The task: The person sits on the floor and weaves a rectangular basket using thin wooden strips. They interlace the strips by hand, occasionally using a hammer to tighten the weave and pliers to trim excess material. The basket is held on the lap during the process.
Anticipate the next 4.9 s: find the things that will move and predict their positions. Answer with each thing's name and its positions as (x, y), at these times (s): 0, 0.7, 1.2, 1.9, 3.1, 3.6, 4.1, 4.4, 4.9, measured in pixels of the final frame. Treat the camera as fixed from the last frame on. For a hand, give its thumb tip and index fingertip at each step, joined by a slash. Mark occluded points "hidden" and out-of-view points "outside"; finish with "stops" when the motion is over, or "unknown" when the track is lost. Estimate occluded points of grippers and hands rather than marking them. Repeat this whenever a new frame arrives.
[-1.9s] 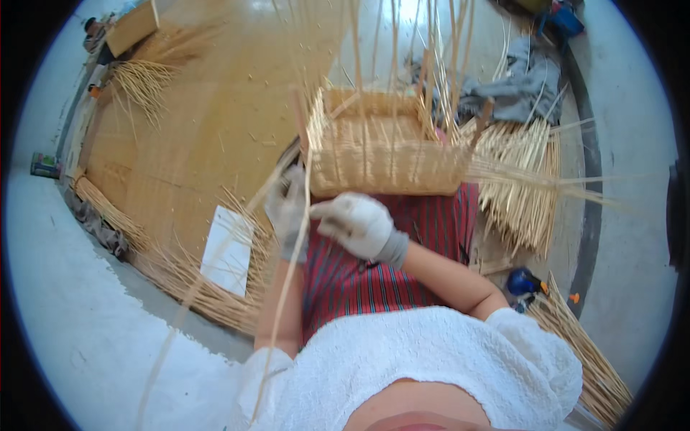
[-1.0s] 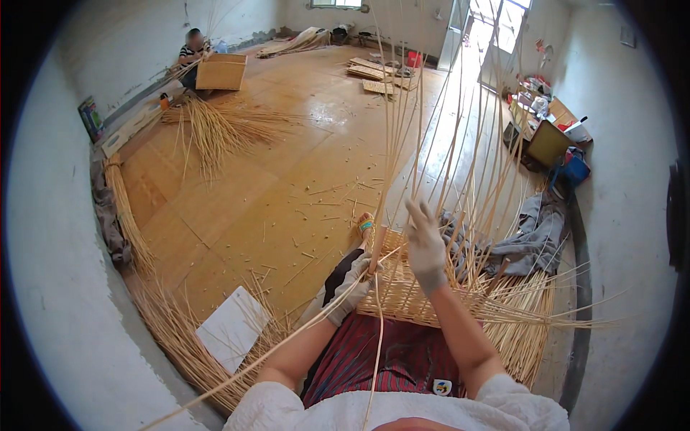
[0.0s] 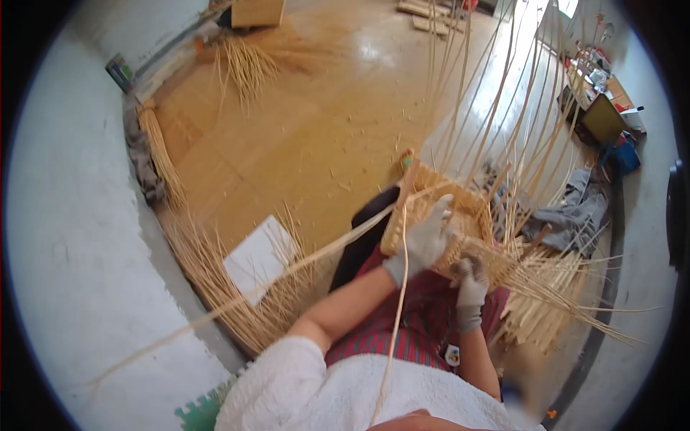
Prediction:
rectangular wicker basket: (444, 228) (441, 229) (446, 223) (455, 229) (459, 230) (449, 223) (454, 225) (450, 222) (454, 234)
left hand: (451, 226)/(446, 204) (471, 257)/(489, 227) (470, 262)/(483, 239) (390, 233)/(395, 209) (405, 236)/(404, 212) (429, 221)/(427, 213) (434, 217)/(429, 200) (469, 230)/(461, 228) (483, 260)/(508, 239)
right hand: (462, 264)/(463, 254) (511, 227)/(517, 213) (486, 263)/(483, 256) (416, 170)/(431, 171) (476, 229)/(459, 230) (477, 241)/(475, 234) (497, 247)/(492, 238) (498, 226)/(511, 208) (540, 227)/(558, 208)

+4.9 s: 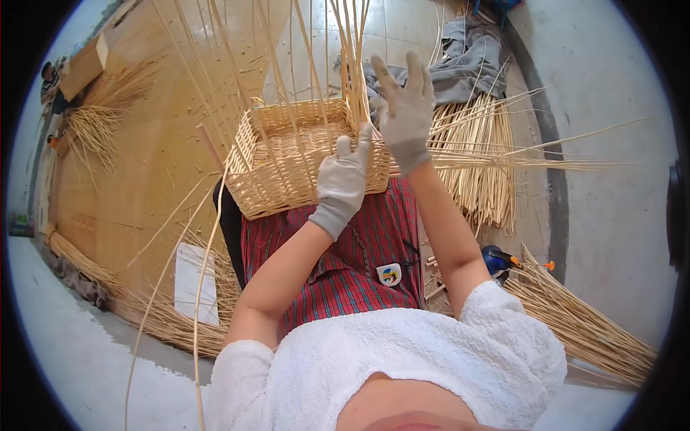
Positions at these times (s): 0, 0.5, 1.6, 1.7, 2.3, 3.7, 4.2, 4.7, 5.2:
left hand: (354, 164)/(368, 129) (235, 190)/(228, 187) (244, 173)/(241, 162) (243, 174)/(241, 162) (240, 168)/(236, 156) (282, 148)/(273, 132) (333, 159)/(318, 113) (329, 169)/(349, 129) (231, 190)/(205, 169)
right hand: (392, 97)/(398, 64) (327, 180)/(323, 164) (217, 114)/(194, 89) (213, 116)/(188, 92) (217, 84)/(197, 72) (364, 162)/(357, 154) (392, 134)/(395, 128) (427, 154)/(426, 140) (214, 262)/(183, 245)

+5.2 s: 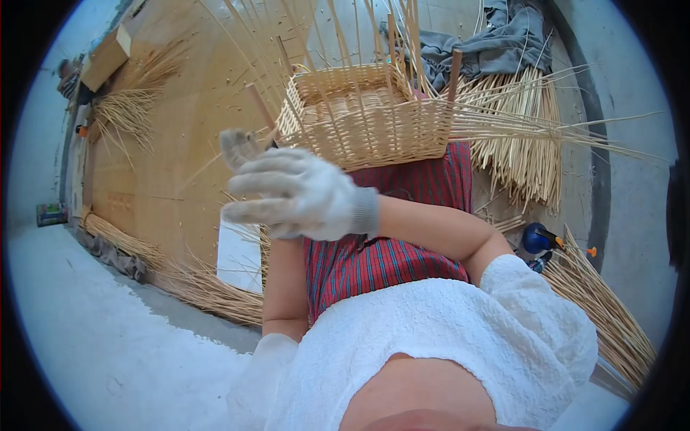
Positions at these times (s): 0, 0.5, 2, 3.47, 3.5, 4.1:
rectangular wicker basket: (364, 121) (359, 117) (351, 123) (359, 119) (359, 118) (352, 113)
left hand: (284, 155)/(255, 135) (285, 140)/(266, 120) (276, 139)/(267, 126) (417, 129)/(434, 94) (417, 130)/(435, 96) (288, 134)/(240, 120)
right hand: (269, 230)/(236, 213) (250, 219)/(251, 201) (416, 110)/(408, 106) (461, 46)/(470, 18) (456, 31)/outside (273, 172)/(250, 149)

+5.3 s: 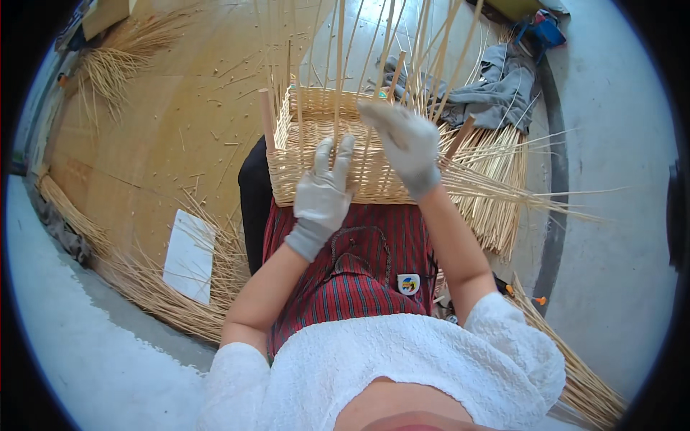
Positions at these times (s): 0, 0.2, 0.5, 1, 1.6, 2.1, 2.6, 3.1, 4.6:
rectangular wicker basket: (350, 151) (352, 149) (376, 161) (402, 186) (502, 320) (466, 278) (449, 230) (444, 231) (375, 108)
left hand: (349, 177)/(356, 140) (350, 183)/(354, 143) (256, 110)/(274, 126) (429, 299)/(415, 296) (459, 348)/(477, 290) (302, 313)/(289, 289) (460, 326)/(445, 330) (452, 333)/(437, 336) (264, 57)/(275, 68)
right hand: (382, 115)/(373, 96) (442, 107)/(459, 88) (477, 108)/(457, 116) (508, 98)/(503, 107) (519, 193)/(534, 175) (563, 209)/(559, 195) (534, 141)/(538, 136) (535, 127)/(530, 127) (444, 64)/(439, 75)

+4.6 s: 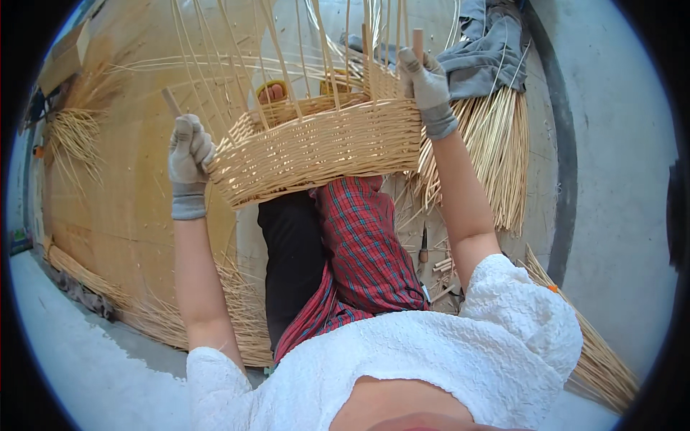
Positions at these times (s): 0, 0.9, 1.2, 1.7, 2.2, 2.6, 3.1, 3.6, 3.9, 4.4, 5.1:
rectangular wicker basket: (318, 145) (307, 151) (303, 150) (309, 146) (311, 145) (311, 145) (311, 145) (311, 145) (321, 140) (314, 148) (318, 132)
tape measure: (425, 293) (425, 293) (425, 293) (418, 295) (411, 296) (389, 244) (442, 37) (451, 41) (460, 78) (460, 212) (459, 96)
left hand: (179, 121)/(197, 126) (354, 135)/(347, 98) (363, 136)/(354, 98) (345, 201)/(343, 161) (398, 285)/(399, 279) (367, 249)/(363, 245) (162, 73)/(164, 76) (166, 75)/(168, 72) (228, 69)/(213, 57) (332, 73)/(338, 83) (212, 86)/(219, 74)
right hand: (404, 52)/(401, 65) (377, 115)/(380, 93) (378, 113)/(383, 100) (399, 327)/(389, 315) (408, 303)/(405, 294) (389, 262)/(383, 232) (421, 31)/(432, 29) (431, 36)/(436, 32) (445, 71)/(440, 74) (466, 191)/(453, 197) (447, 100)/(442, 95)

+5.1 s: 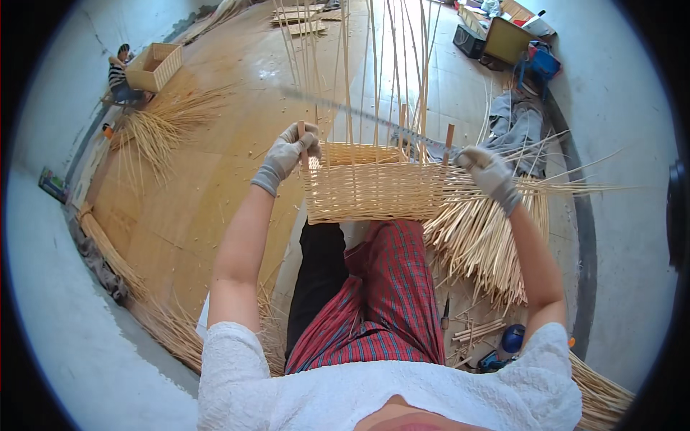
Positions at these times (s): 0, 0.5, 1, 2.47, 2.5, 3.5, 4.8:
tape measure: (470, 162) (475, 131) (467, 130) (433, 308) stops
left hand: (310, 131)/(314, 127) (295, 124)/(302, 116) (289, 123)/(297, 120) (353, 172)/(348, 150) (351, 171)/(345, 150) (372, 183)/(372, 156) (362, 188)/(373, 162)
right hand: (459, 161)/(457, 159) (460, 130)/(463, 129) (460, 132)/(444, 121) (387, 175)/(391, 153) (384, 176)/(389, 154) (386, 157)/(388, 162) (411, 249)/(418, 215)

